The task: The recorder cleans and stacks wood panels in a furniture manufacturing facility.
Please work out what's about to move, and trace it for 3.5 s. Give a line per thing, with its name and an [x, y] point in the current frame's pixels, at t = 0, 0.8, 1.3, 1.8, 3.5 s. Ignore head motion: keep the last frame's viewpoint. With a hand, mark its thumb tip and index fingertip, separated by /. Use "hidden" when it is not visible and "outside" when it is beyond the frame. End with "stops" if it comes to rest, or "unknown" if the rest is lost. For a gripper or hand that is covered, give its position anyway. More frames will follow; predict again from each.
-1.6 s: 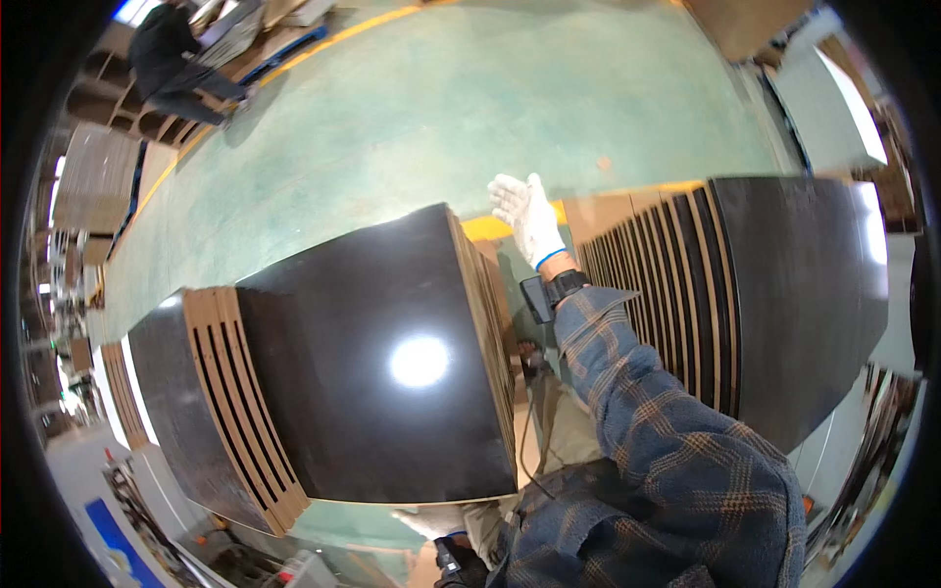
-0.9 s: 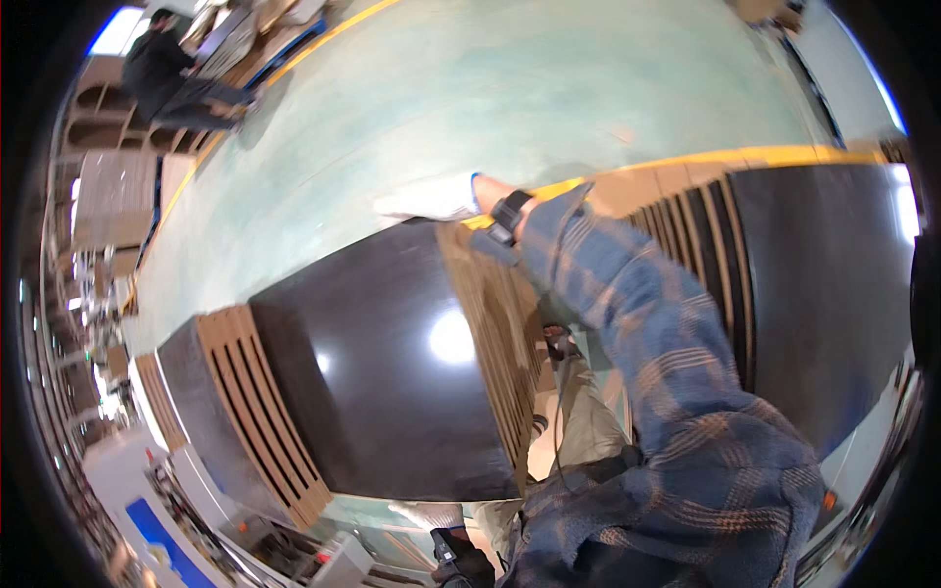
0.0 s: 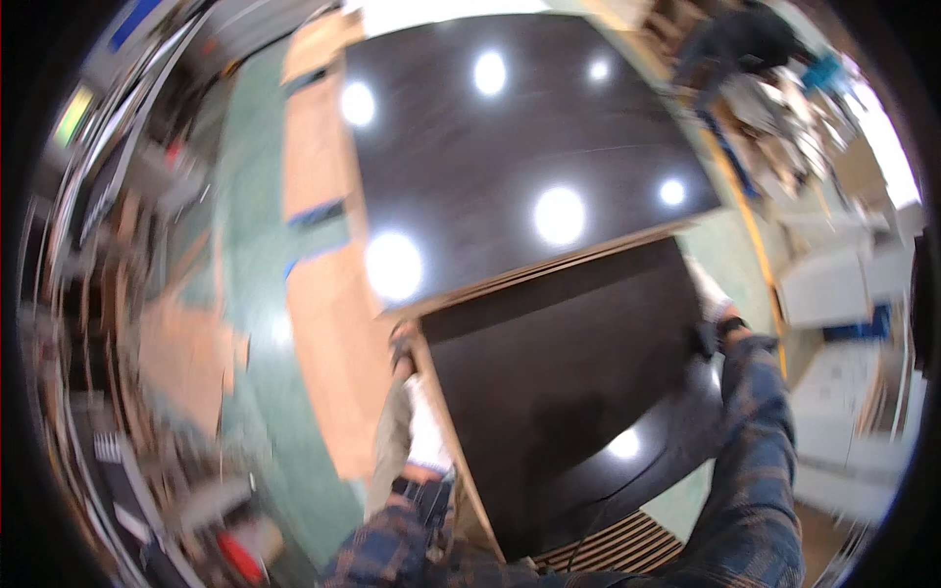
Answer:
dark glossy wood panel: [566, 390] [589, 390] [584, 370] [607, 371] [593, 385]
left hand: [404, 382]/[427, 376] [414, 376]/[451, 384] [489, 447]/[453, 434] [502, 458]/[463, 442] [473, 433]/[491, 431]
right hand: [681, 265]/[668, 258] [696, 249]/[676, 258] [715, 310]/[691, 319] [718, 333]/[705, 329] [449, 494]/[487, 490]

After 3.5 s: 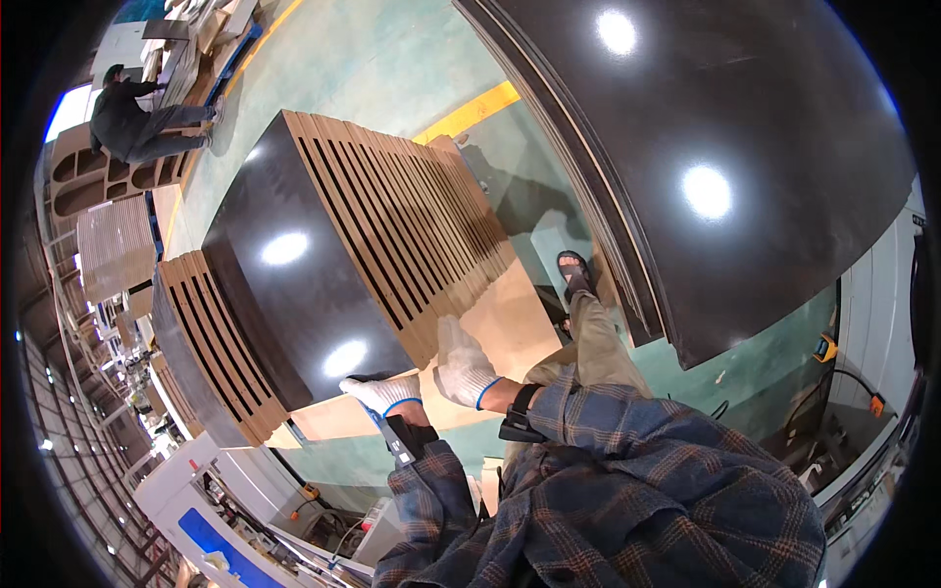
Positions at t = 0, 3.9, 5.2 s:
dark glossy wood panel: hidden [855, 527] [834, 533]
left hand: [345, 367]/[357, 341] [733, 373]/[729, 376] [855, 458]/[851, 450]
right hand: [437, 367]/[446, 321] [824, 508]/[828, 504] [818, 494]/[817, 502]

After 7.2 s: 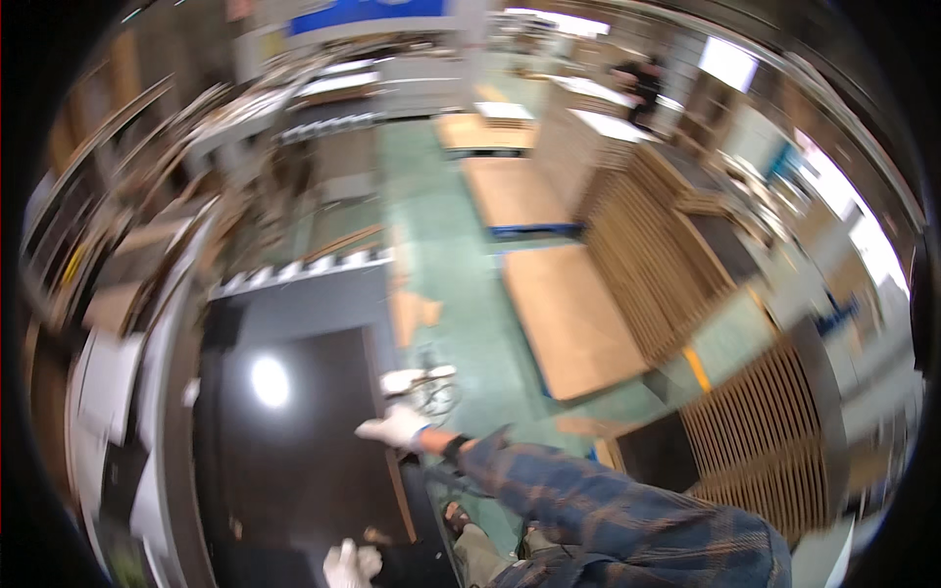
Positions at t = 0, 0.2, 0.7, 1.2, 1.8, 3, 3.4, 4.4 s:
dark glossy wood panel: [301, 441] [347, 402] hidden hidden hidden hidden hidden [293, 434]
dark glossy wood panel: [657, 453] [657, 453] [657, 453] [657, 453] [660, 473] [708, 468] [763, 519] hidden
left hand: [345, 544]/[352, 545] [374, 542]/[375, 548] [571, 518]/[562, 519] [647, 464]/[638, 466] [611, 437]/[604, 421] [671, 400]/[678, 399] [740, 450]/[740, 448] outside
right hand: [360, 429]/[394, 433] [409, 416]/[426, 418] [619, 537]/[614, 547] [657, 548]/[653, 554] [629, 518]/[629, 530] [703, 509]/[714, 509] [742, 569]/[736, 579] unknown

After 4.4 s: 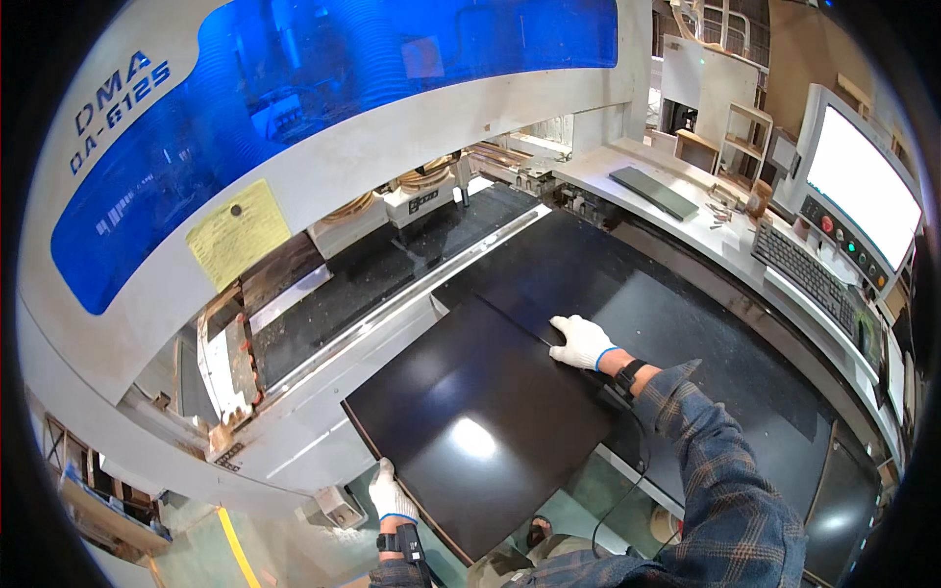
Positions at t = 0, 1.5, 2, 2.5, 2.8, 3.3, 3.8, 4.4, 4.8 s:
dark glossy wood panel: [478, 419] [500, 238] [505, 232] [504, 238] [512, 242] [500, 246] [541, 222] hidden hidden
left hand: [380, 460]/[390, 459] [478, 278]/[478, 271] [486, 270]/[485, 266] [490, 262]/[487, 256] [493, 251]/[495, 252] [489, 258]/[488, 256] [472, 249]/[468, 248] [697, 450]/[697, 447] outside
right hand: [552, 352]/[554, 320] [550, 264]/[556, 250] [560, 254]/[563, 242] [556, 271]/[570, 256] [572, 266]/[576, 257] [562, 273]/[565, 262] [549, 282]/[553, 279] outside outside

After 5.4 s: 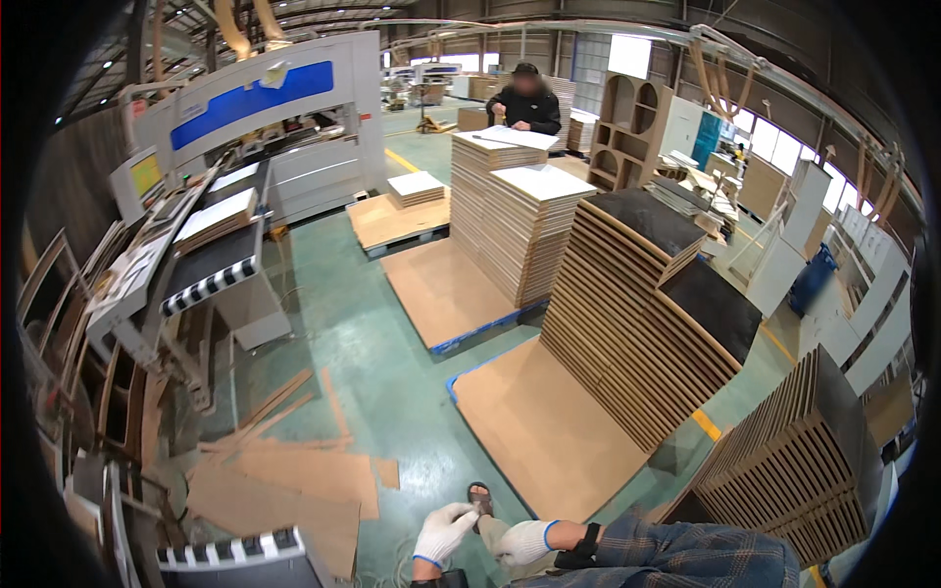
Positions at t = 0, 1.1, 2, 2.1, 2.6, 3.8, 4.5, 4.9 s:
white grooved panel: [232, 178] [232, 178] [232, 178] [232, 178] [232, 178] [237, 178] [261, 182] [249, 181]
left hand: [473, 518]/[470, 516] [318, 274]/[321, 281] [310, 203]/[312, 208] [305, 201]/[307, 205] [283, 187]/[286, 190] [290, 196]/[293, 201] [278, 180]/[280, 185] [271, 177]/[269, 186]
right hand: [503, 561]/[503, 555] [352, 265]/[353, 269] [324, 196]/[324, 203] [316, 191]/[317, 198] [281, 166]/[279, 170] [251, 186]/[246, 182] [281, 169]/[280, 166] [270, 172]/[271, 177]

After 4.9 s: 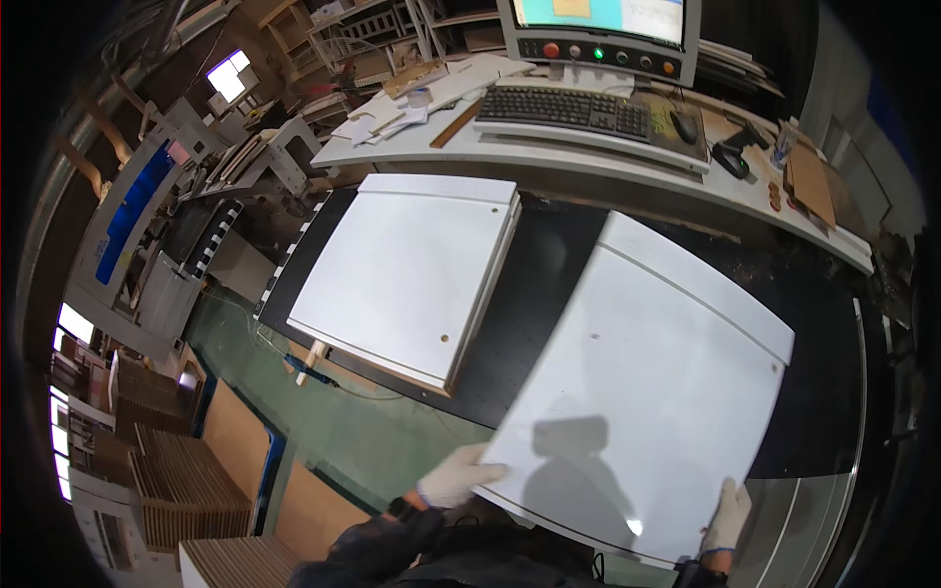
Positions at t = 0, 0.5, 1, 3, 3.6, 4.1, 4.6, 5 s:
white grooved panel: [647, 390] [383, 271] [412, 284] hidden hidden hidden [440, 283] [440, 283]
white grooved panel: outside outside outside outside outside outside outside [805, 475]
left hand: [507, 471]/[516, 454] [326, 340]/[333, 327] [361, 374]/[355, 382] outside outside outside outside [750, 505]/[737, 497]
right hand: [730, 480]/[722, 478] [495, 306]/[498, 316] [458, 356]/[478, 367] outside outside outside outside [821, 537]/[815, 540]

